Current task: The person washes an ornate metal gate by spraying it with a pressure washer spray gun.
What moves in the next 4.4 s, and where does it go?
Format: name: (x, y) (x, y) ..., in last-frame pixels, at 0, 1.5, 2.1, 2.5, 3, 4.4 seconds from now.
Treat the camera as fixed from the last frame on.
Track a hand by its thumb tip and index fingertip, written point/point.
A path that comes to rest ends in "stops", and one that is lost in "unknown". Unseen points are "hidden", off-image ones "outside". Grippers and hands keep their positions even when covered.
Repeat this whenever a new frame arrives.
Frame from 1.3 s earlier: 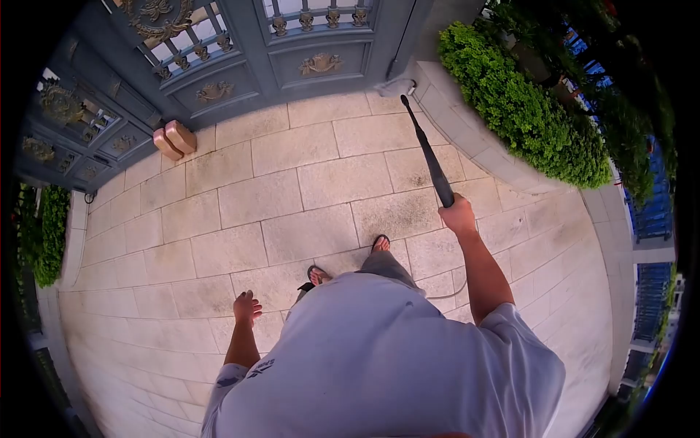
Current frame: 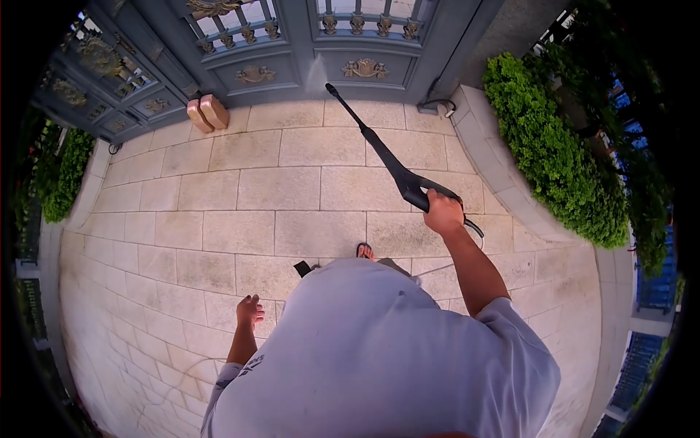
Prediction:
black pressure washer spray gun: (388, 160) (378, 162) (414, 167) (314, 164) (292, 149) (209, 136)
left hand: (256, 296)/(250, 296) (243, 311)/(247, 318) (233, 340)/(237, 346) (207, 326)/(209, 328) (229, 370)/(234, 374) (146, 248)/(147, 250)
right hand: (432, 210)/(434, 199) (412, 210)/(415, 201) (436, 213)/(441, 202) (347, 199)/(349, 186) (329, 192)/(332, 178) (234, 181)/(237, 167)

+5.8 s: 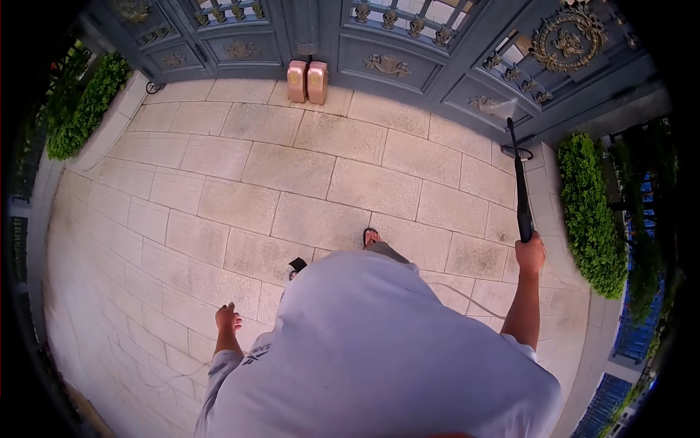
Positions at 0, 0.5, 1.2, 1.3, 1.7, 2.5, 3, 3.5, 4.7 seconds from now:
black pressure washer spray gun: (522, 188) (385, 178) (317, 163) (285, 154) (240, 117) (96, 96) hidden (83, 158) (66, 141)
left hand: (231, 303)/(233, 307) (228, 342)/(232, 347) (189, 295)/(190, 294) (183, 284)/(183, 283) (142, 278)/(146, 281) (108, 192)/(112, 191) (123, 239)/(124, 242) (118, 258)/(120, 258) (110, 257)/(110, 255)
right hand: (524, 244)/(530, 235) (420, 234)/(426, 218) (344, 210)/(353, 195) (319, 201)/(325, 186) (262, 163)/(269, 148) (94, 163)/(95, 158) unknown

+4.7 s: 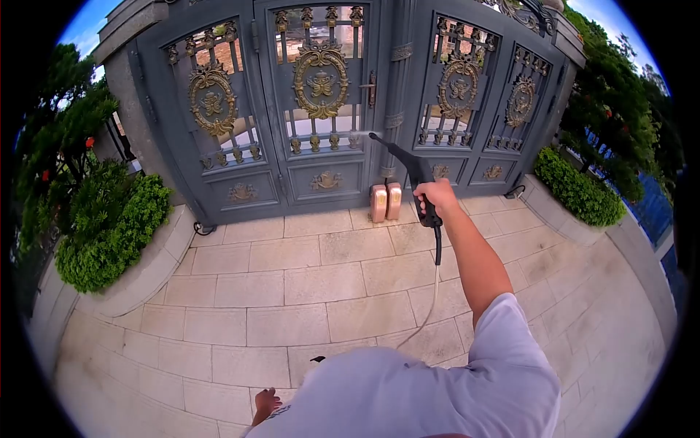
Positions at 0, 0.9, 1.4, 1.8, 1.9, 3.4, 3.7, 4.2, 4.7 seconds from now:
black pressure washer spray gun: (409, 162) (397, 167) hidden hidden hidden (203, 25) (117, 75) (89, 103) (112, 167)
left hand: (279, 395)/(274, 393) (263, 392)/(266, 397) unknown

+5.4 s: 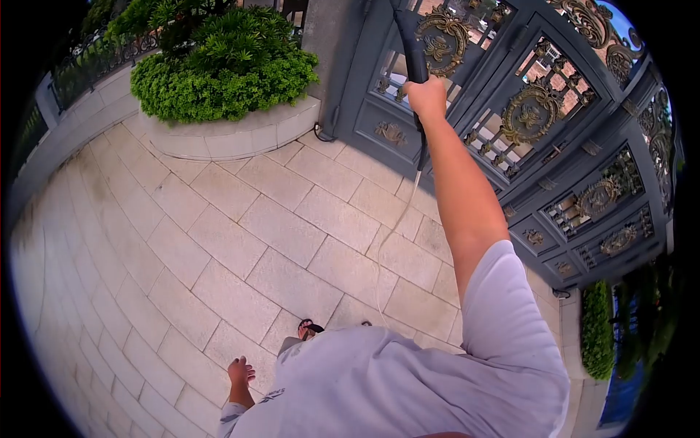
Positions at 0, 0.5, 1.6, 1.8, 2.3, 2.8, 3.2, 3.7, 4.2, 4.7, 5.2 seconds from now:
black pressure washer spray gun: (411, 44) (392, 99) (384, 194) (419, 149) (538, 77) (612, 190) (620, 226) (602, 227) (592, 222) (628, 200) (614, 195)
left hand: (242, 357)/(244, 359) (241, 360)/(239, 361) (247, 350)/(249, 355) (250, 341)/(252, 348) (268, 323)/(269, 327) (271, 298)/(268, 301) (304, 287)/(300, 288) (289, 305)/(284, 297) (294, 319)/(286, 312) (293, 310)/(285, 304) (288, 316)/(282, 307)
right hand: (409, 86)/(419, 84) (390, 136)/(398, 134) (385, 222)/(389, 223) (420, 192)/(426, 190) (545, 142)/(552, 136) (595, 239)/(601, 237) (595, 266)/(598, 267) (583, 258)/(585, 260) (580, 245)/(582, 248) (605, 222)/(607, 226) (596, 223)/(598, 227)

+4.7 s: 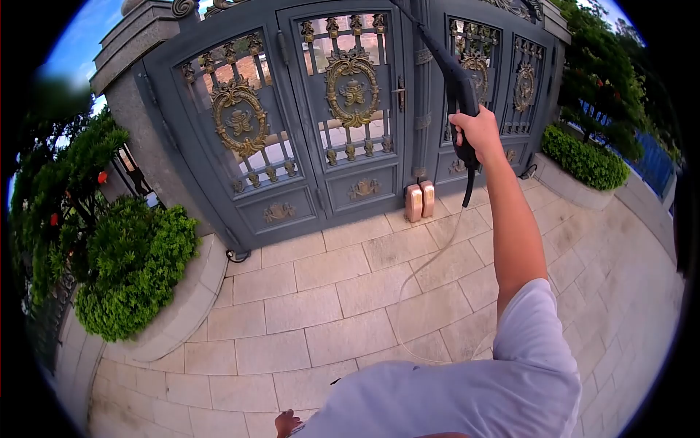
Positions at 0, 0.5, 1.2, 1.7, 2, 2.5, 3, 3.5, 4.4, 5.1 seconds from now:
black pressure washer spray gun: (452, 71) (435, 86) (403, 72) (380, 110) (371, 77) (357, 82) (346, 130) (321, 103) (352, 228) (365, 269)
left hand: (303, 416)/(295, 415) (306, 421)/(297, 418) (307, 424)/(300, 427) (299, 426)/(298, 435) (300, 427)/(296, 432) (298, 427)/(296, 430) (295, 422)/(297, 425) (300, 429)/(302, 432) stops
right hand: (452, 122)/(459, 120) (446, 133)/(453, 132) (414, 127)/(422, 125) (395, 154)/(402, 152) (385, 136)/(392, 132) (375, 139)/(383, 135) (368, 176)/(376, 171) (340, 153)/(350, 149) (366, 264)/(372, 261) (373, 294)/(380, 291)

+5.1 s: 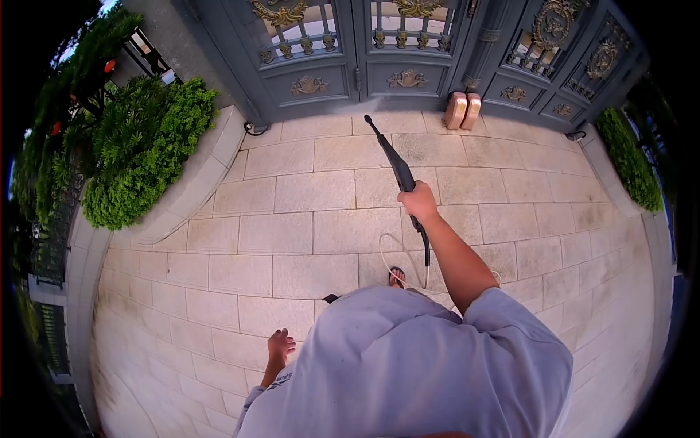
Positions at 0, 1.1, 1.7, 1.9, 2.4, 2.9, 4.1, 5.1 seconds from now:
black pressure washer spray gun: (398, 165) (452, 154) (456, 155) (442, 152) (490, 137) (475, 143) (505, 124) (482, 87)
left hand: (287, 329)/(288, 333) (286, 300)/(287, 305) (288, 311)/(287, 315) (288, 300)/(290, 304) (298, 328)/(291, 326) (302, 300)/(298, 296) (306, 274)/(299, 271) (297, 258)/(291, 255)
right hand: (401, 196)/(408, 196) (455, 208)/(461, 206) (464, 208)/(471, 202) (457, 203)/(463, 196) (488, 180)/(492, 178) (481, 185)/(484, 181) (504, 169)/(509, 168) (484, 146)/(491, 148)

